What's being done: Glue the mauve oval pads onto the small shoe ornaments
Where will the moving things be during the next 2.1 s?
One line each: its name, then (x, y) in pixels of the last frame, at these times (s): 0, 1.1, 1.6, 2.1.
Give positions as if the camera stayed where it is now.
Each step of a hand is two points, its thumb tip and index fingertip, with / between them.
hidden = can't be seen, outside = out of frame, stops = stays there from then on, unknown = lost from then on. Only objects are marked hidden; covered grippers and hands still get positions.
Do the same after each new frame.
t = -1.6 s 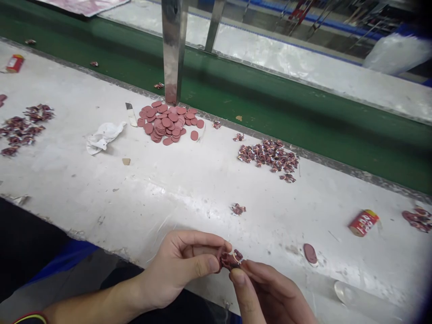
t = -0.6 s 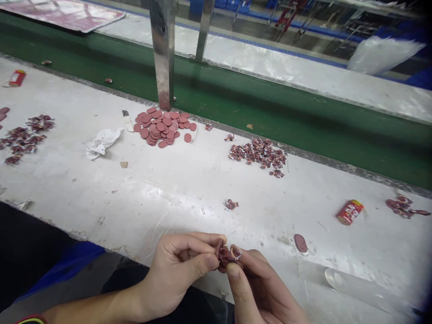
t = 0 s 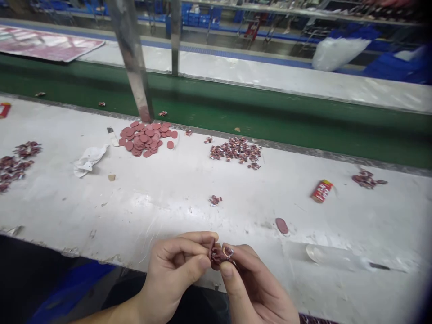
small maroon and silver shoe ornament: (223, 256) outside hidden hidden
right hand: (225, 264)/(225, 254) outside unknown

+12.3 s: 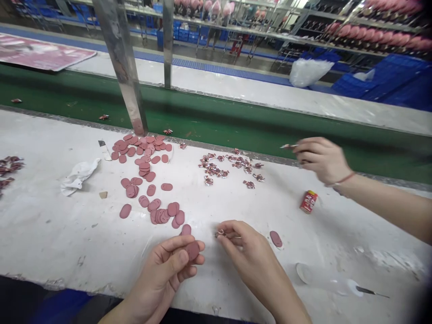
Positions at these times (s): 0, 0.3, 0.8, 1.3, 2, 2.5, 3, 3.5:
small maroon and silver shoe ornament: (220, 233) (229, 266) (220, 266) (222, 267) (226, 271) outside (265, 296) (237, 250)
mauve oval pad: (192, 251) (202, 254) (212, 267) (214, 266) (222, 275) (219, 267) (217, 261) (214, 261)
left hand: (191, 246)/(192, 240) (200, 251)/(202, 243) (213, 265)/(209, 256) (217, 267)/(213, 277) (219, 276)/(217, 276) (225, 276)/(226, 259) (207, 265)/(211, 251) (213, 260)/(218, 266)
right hand: (222, 231)/(216, 232) (229, 264)/(228, 255) (221, 268)/(222, 258) (222, 266)/(223, 258) (230, 271)/(228, 264) outside (286, 310)/(265, 290) (242, 211)/(239, 210)

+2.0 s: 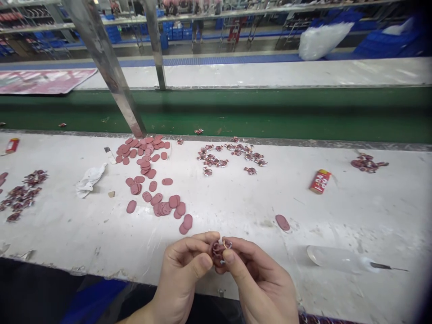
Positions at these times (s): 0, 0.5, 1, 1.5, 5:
small maroon and silver shoe ornament: (222, 250) outside (269, 277) (242, 236) (242, 236)
mauve oval pad: (215, 253) (217, 249) (219, 246) (216, 246) (184, 255)
left hand: (211, 253)/(211, 254) (222, 256)/(227, 243) (208, 249)/(213, 237) (214, 245)/(221, 250) (176, 252)/(188, 241)
right hand: (224, 249)/(222, 243) outside (286, 286)/(269, 271) (241, 196)/(240, 196) (256, 217)/(252, 221)

